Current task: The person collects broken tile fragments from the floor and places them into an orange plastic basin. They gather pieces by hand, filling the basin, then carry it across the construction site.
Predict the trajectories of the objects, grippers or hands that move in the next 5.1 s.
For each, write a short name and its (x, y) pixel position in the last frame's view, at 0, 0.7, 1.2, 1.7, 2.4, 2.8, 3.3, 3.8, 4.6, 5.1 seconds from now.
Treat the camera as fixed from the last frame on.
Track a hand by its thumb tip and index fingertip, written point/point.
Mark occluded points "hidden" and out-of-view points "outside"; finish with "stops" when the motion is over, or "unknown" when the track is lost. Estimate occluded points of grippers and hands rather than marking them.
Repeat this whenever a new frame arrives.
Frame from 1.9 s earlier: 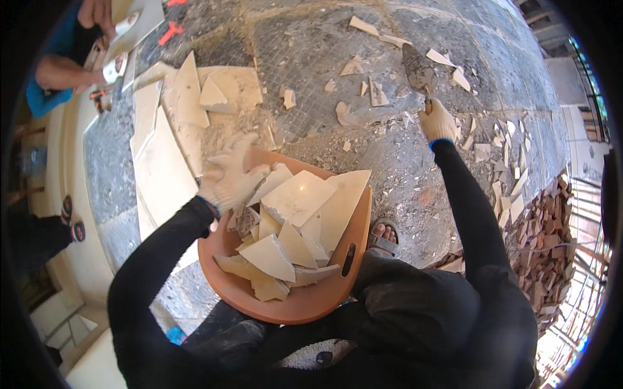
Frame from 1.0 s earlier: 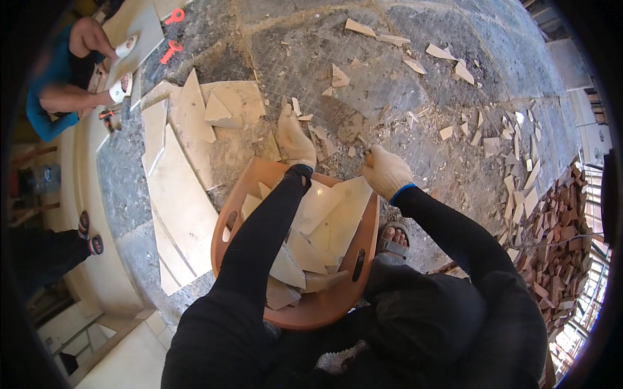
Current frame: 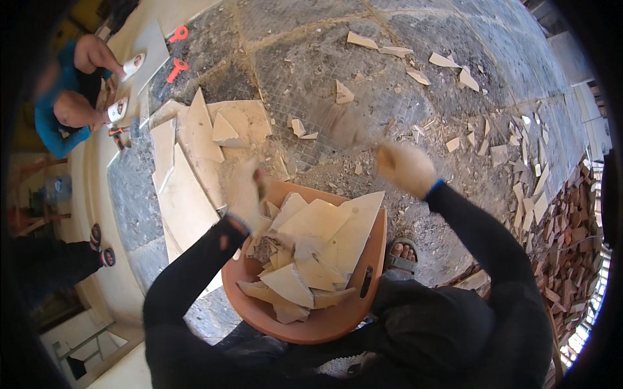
trowel with wooden handle: (352, 130) (330, 152) (300, 235) (496, 187) (511, 234) (527, 232) (508, 204) (505, 192) (523, 196) (555, 196)
square cream tile piece: hidden hidden hidden (543, 208) (543, 208) (543, 208) (543, 208) (543, 208) (524, 172) (471, 177)
dotted cream tile piece: hidden hidden hidden hidden (523, 198) (523, 198) (507, 173) (425, 100) stops
left hand: (257, 166)/(258, 167) (296, 120)/(284, 110) (258, 226)/(251, 215) (307, 207)/(303, 180) (339, 243)/(346, 215) (340, 247)/(348, 219) (355, 258)/(367, 231) (369, 256)/(376, 227) (359, 268)/(362, 240) (354, 273)/(354, 248)
right hand: (381, 166)/(381, 158) (343, 170)/(350, 163) (341, 265)/(331, 246) (470, 216)/(475, 215) (491, 246)/(495, 246) (506, 239)/(511, 238) (489, 229)/(495, 226) (487, 224)/(489, 223) (513, 227)/(518, 223) (544, 208)/(547, 213)

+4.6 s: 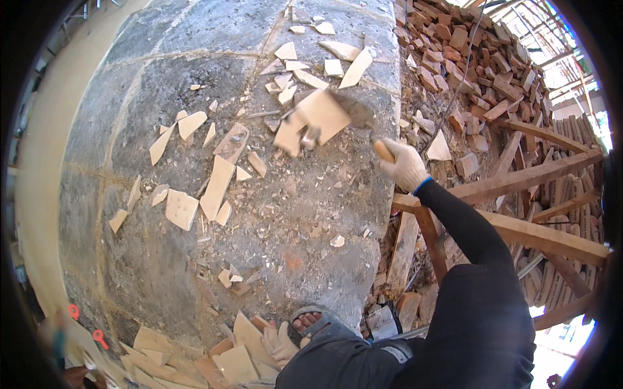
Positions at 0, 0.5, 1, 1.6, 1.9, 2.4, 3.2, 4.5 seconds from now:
trowel with wooden handle: (360, 119) (399, 55) (339, 83) (252, 172) (338, 114) (369, 40) (317, 3) (319, 61)
square cream tile piece: (324, 115) (280, 208) stops
long pointed cream tile shard: (356, 68) (356, 68) (322, 87) (225, 267) stops
left hand: (306, 336)/(283, 324) (307, 343)/(286, 332) (304, 335)/(288, 324) (314, 320)/(294, 308) (244, 209)/(210, 199) (254, 178)/(222, 156) (257, 187)/(225, 161) (227, 314)/(197, 310)
right hand: (384, 157)/(385, 144) (402, 77)/(409, 76) (371, 120)/(366, 103) (305, 216)/(303, 195) (359, 169)/(365, 158) (370, 66)/(380, 66) (329, 29)/(333, 21) (339, 91)/(336, 82)

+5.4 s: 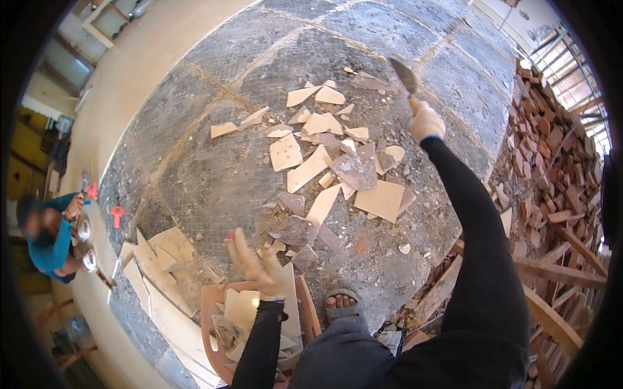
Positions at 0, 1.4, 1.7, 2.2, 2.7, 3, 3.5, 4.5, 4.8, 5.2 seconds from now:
trowel with wooden handle: (406, 80) (447, 210) (420, 220) (382, 209) (379, 210) (384, 215) (381, 238) (280, 345) (315, 261) (410, 150)
square cream tile piece: (380, 199) (380, 199) (380, 199) (380, 199) (364, 194) (361, 198) (344, 234) (256, 356) stops
left hand: (267, 246)/(237, 231) (272, 228)/(254, 214) (324, 192)/(306, 169) (339, 189)/(317, 164) (356, 189)/(338, 160) (340, 202)/(320, 175) (150, 251)/(139, 242) (219, 247)/(222, 238) (217, 234)/(215, 223) (271, 211)/(250, 192)
right hand: (414, 114)/(413, 111) (439, 241)/(438, 246) (415, 248)/(415, 253) (383, 239)/(385, 242) (384, 234)/(385, 237) (391, 242)/(390, 239) (390, 273)/(391, 262) (324, 340)/(306, 336) (369, 285)/(360, 269) (421, 183)/(425, 177)

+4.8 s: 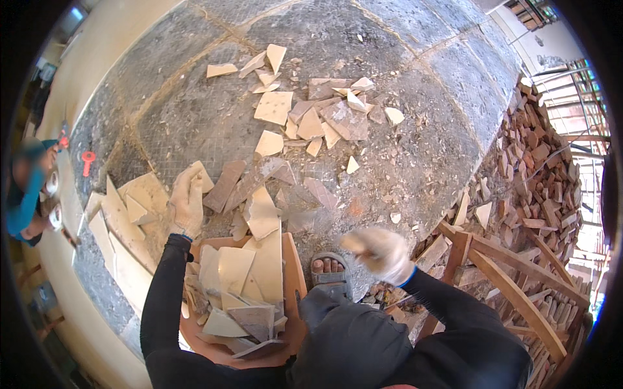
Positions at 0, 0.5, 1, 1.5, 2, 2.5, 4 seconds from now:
trowel with wooden handle: (307, 219) (410, 124) (337, 146) (286, 196) (238, 302) (412, 92) (289, 195)
large grey triangular tile piece: (347, 121) (347, 121) (315, 116) (244, 161) (229, 320) hidden hidden
left hand: (199, 181)/(198, 169) (263, 160)/(242, 137) (308, 129)/(292, 107) (258, 188)/(238, 163) (215, 355)/(198, 345) (224, 175)/(198, 166) (268, 183)/(241, 154)
right hand: (361, 250)/(355, 231) (417, 158)/(420, 154) (344, 181)/(345, 169) (319, 235)/(312, 211) (307, 289)/(282, 278) (412, 117)/(414, 122) (313, 228)/(310, 208)

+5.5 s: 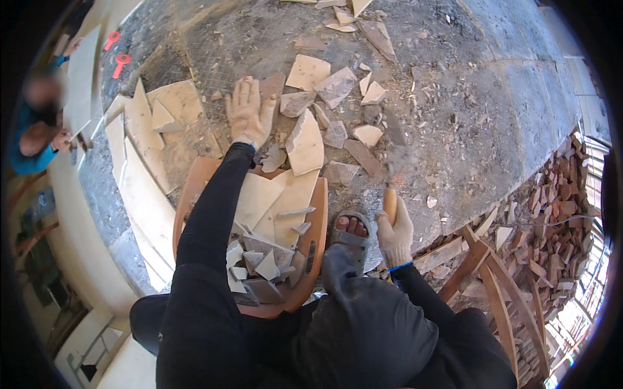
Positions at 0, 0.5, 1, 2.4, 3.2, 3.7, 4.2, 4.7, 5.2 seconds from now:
trowel with wooden handle: (391, 165) (366, 140) (355, 153) (330, 110) (315, 134) (269, 210) (340, 183) (360, 179) (357, 175)
long brown tile shard: (274, 89) (274, 89) (274, 89) (269, 83) (264, 92) (200, 155) (257, 249) (293, 205) (293, 205)
left hand: (271, 99)/(253, 79) (247, 97)/(231, 91) (244, 103)/(239, 99) (279, 90)/(256, 75) (263, 92)/(268, 91) (198, 159)/(208, 156) (244, 233)/(247, 238) (292, 144)/(274, 114) (299, 141)/(284, 123)
right hand: (382, 214)/(393, 196) (379, 186)/(380, 163) (377, 196)/(371, 176) (349, 146)/(349, 128) (340, 173)/(338, 150) (326, 246)/(313, 213) (393, 231)/(392, 209) (393, 226)/(393, 208) (389, 204)/(381, 191)

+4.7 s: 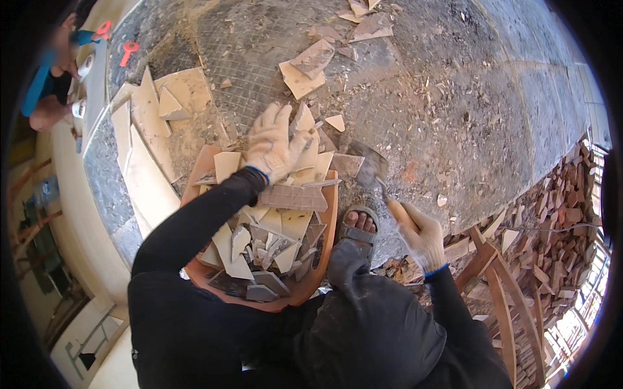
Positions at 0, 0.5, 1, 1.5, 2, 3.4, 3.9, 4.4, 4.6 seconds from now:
trowel with wooden handle: (373, 173) (370, 168) (417, 146) (414, 146) (414, 146) outside outside (357, 48) (428, 6)
bunch of pointed tile shards: (305, 131) (307, 124) (336, 156) (264, 212) (252, 277) hidden hidden hidden hidden
triangular cream tile shard: outside outside outside outside outside outside outside (345, 68) (349, 69)
left hand: (303, 135)/(285, 104) (310, 132)/(295, 113) (319, 168)/(338, 143) (248, 237)/(265, 207) (249, 177)/(250, 162) (313, 54)/(270, 39) (314, 53)/(278, 39) (313, 55)/(280, 38) (317, 56)/(287, 38)
right hand: (403, 223)/(403, 204) (400, 201)/(392, 187) (408, 187)/(420, 170) (345, 163)/(344, 139) (341, 187)/(350, 172) (386, 4)/outside (430, 24)/(433, 22) (401, 74)/(388, 57) (436, 51)/(439, 44)

